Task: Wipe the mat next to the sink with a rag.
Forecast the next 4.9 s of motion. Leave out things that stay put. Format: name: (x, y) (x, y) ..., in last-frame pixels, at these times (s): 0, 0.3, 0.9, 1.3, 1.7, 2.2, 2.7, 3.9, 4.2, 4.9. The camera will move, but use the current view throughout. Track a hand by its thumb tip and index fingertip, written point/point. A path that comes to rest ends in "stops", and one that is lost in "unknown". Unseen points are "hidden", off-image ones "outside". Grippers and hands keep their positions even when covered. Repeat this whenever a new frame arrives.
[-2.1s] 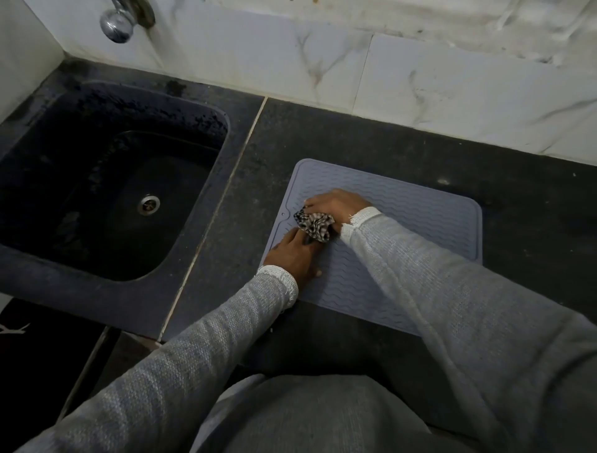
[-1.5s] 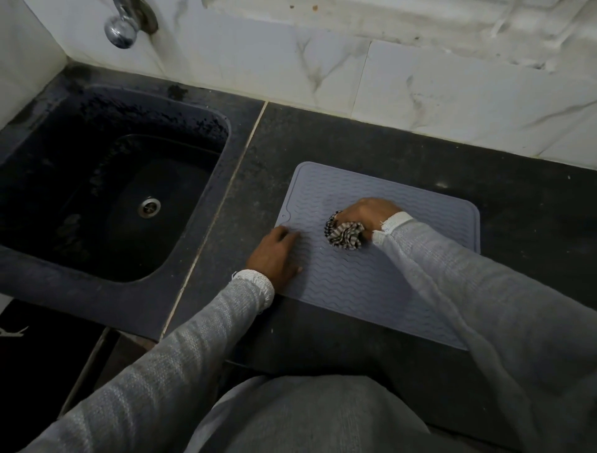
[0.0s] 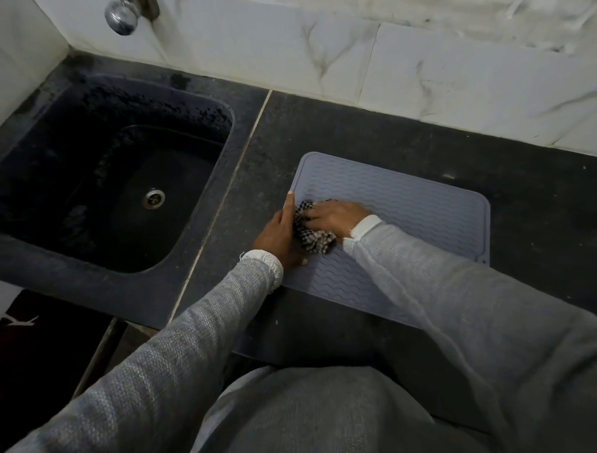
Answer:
black and white checkered rag: (313, 230) (335, 231) (326, 237) (344, 251) (348, 252) (367, 251) (368, 249) (396, 257) (427, 270) (442, 266)
left hand: (307, 262)/(289, 190) (300, 252)/(289, 191) (293, 242)/(291, 191) (290, 245)/(293, 195) (299, 255)/(306, 215) (314, 258)/(306, 217) (315, 259)/(306, 217) (370, 278)/(373, 230) (370, 282)/(366, 230) (368, 283)/(366, 232)
right hand: (323, 226)/(306, 220) (334, 230)/(328, 223) (325, 236)/(321, 231) (348, 252)/(333, 243) (349, 254)/(336, 245) (373, 253)/(356, 239) (375, 252)/(359, 241) (398, 257)/(386, 247) (427, 272)/(416, 258) (447, 267)/(436, 254)

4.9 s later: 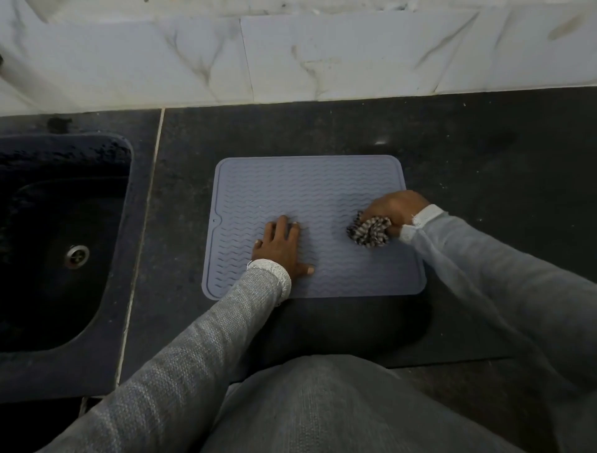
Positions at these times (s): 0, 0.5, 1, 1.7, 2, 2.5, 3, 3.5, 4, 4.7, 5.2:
black and white checkered rag: (368, 229) (380, 234) (380, 231) (346, 222) (379, 228) (387, 231) (391, 233) (391, 238) (382, 246) (391, 242) (369, 245)
right hand: (372, 228)/(361, 220) (383, 234)/(370, 225) (383, 232)/(373, 222) (354, 225)/(342, 215) (380, 230)/(370, 219) (389, 234)/(378, 222) (393, 238)/(383, 222) (397, 247)/(386, 235) (388, 253)/(374, 240) (388, 242)/(381, 233) (374, 246)/(357, 239)

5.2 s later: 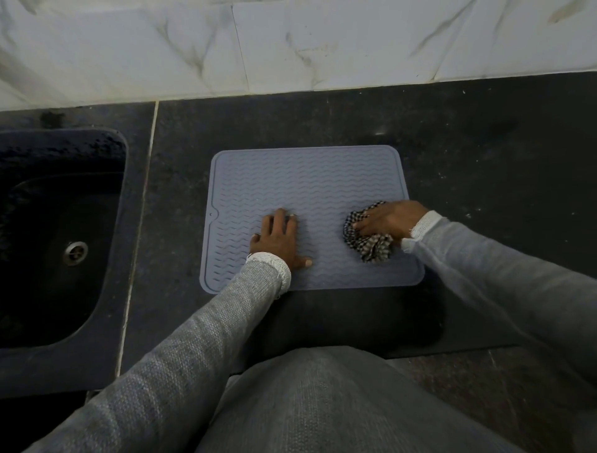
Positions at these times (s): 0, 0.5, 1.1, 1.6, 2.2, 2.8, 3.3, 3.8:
black and white checkered rag: (367, 237) (357, 241) (353, 242) (348, 243) (346, 241) (340, 242) (297, 238) (301, 239)
left hand: (309, 260)/(291, 212) (310, 261)/(292, 213) (310, 260)/(291, 212) (310, 260)/(290, 212) (310, 261)/(290, 211) (307, 259)/(292, 212) (261, 267)/(257, 224) (262, 266)/(257, 224)
right hand: (372, 238)/(355, 231) (361, 239)/(343, 232) (354, 240)/(340, 233) (347, 240)/(335, 234) (348, 239)/(335, 233) (344, 239)/(326, 232) (297, 238)/(289, 231) (295, 243)/(290, 235)

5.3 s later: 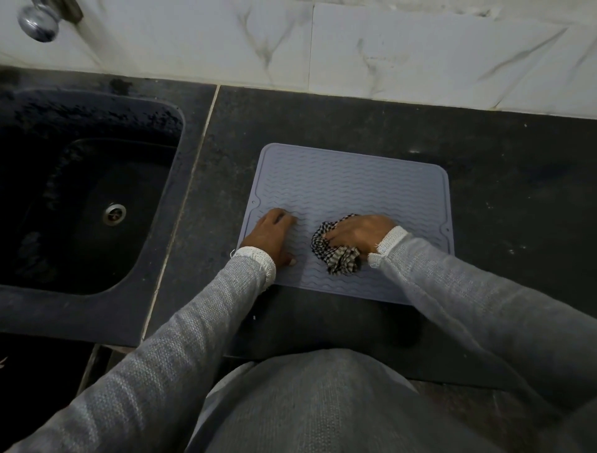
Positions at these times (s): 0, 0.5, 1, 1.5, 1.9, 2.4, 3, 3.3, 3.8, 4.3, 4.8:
black and white checkered rag: (336, 249) (315, 240) (316, 246) (303, 250) (277, 247) (263, 243) (270, 245) (278, 245) (276, 251) (285, 263) (283, 263)
left hand: (294, 261)/(294, 218) (243, 235)/(255, 207) (244, 233)/(251, 209) (237, 233)/(249, 210) (243, 230)/(250, 210) (238, 230)/(250, 208) (236, 219)/(251, 207) (238, 222)/(252, 207) (239, 221)/(253, 207) stops
right hand: (341, 245)/(324, 240) (319, 237)/(309, 233) (315, 247)/(314, 238) (308, 253)/(295, 242) (280, 244)/(267, 238) (266, 242)/(256, 235) (271, 245)/(263, 238) (279, 241)/(271, 237) (275, 245)/(266, 240) (282, 260)/(269, 253) (284, 256)/(272, 252)

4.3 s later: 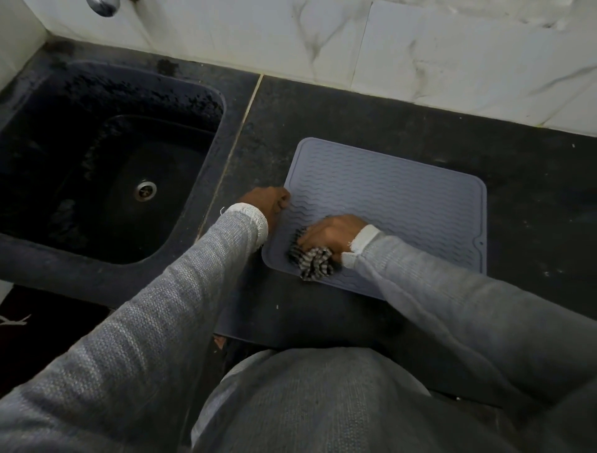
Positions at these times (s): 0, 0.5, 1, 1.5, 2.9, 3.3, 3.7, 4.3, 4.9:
black and white checkered rag: (312, 257) (311, 256) (325, 265) (337, 269) (356, 257) (327, 256) (354, 267) (350, 268) (379, 281)
left hand: (273, 210)/(287, 198) (275, 209)/(288, 197) (283, 232)/(295, 207) (282, 233)/(294, 208) (286, 236)/(291, 211) (289, 236)/(293, 212) (289, 229)/(293, 209) (290, 226)/(294, 206) (313, 249)/(320, 215)
right hand: (311, 254)/(298, 245) (313, 250)/(301, 244) (327, 262)/(310, 256) (339, 268)/(322, 261) (360, 256)/(345, 245) (331, 255)/(320, 246) (354, 265)/(339, 254) (355, 268)/(340, 259) (384, 282)/(365, 272)

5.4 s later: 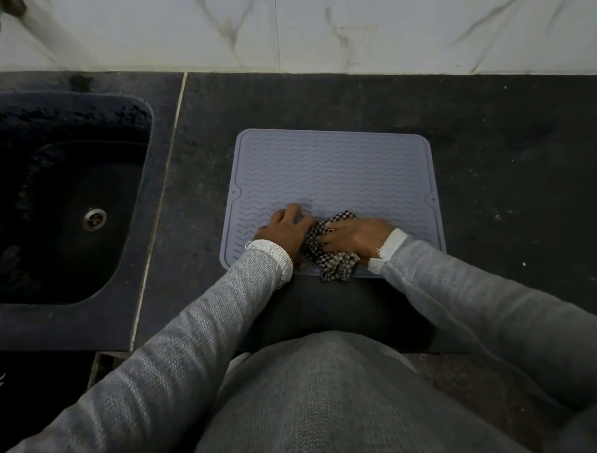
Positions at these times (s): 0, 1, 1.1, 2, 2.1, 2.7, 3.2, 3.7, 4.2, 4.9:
black and white checkered rag: (331, 249) (332, 259) (344, 260) (362, 246) (354, 246) (360, 258) (368, 260) (378, 262) (387, 258) (384, 239)
left hand: (302, 266)/(311, 222) (302, 258)/(310, 218) (301, 264)/(309, 218) (302, 268)/(310, 217) (301, 268)/(310, 217) (300, 268)/(309, 216) (300, 268)/(310, 216) (300, 268)/(310, 216) (302, 268)/(310, 214) (352, 270)/(364, 209)
right hand: (334, 247)/(317, 241) (333, 262)/(316, 252) (346, 259)/(331, 253) (366, 253)/(352, 239) (361, 251)/(344, 239) (360, 266)/(358, 263) (383, 271)/(368, 261) (393, 274)/(379, 262) (396, 270)/(384, 257) (392, 243)/(377, 226)

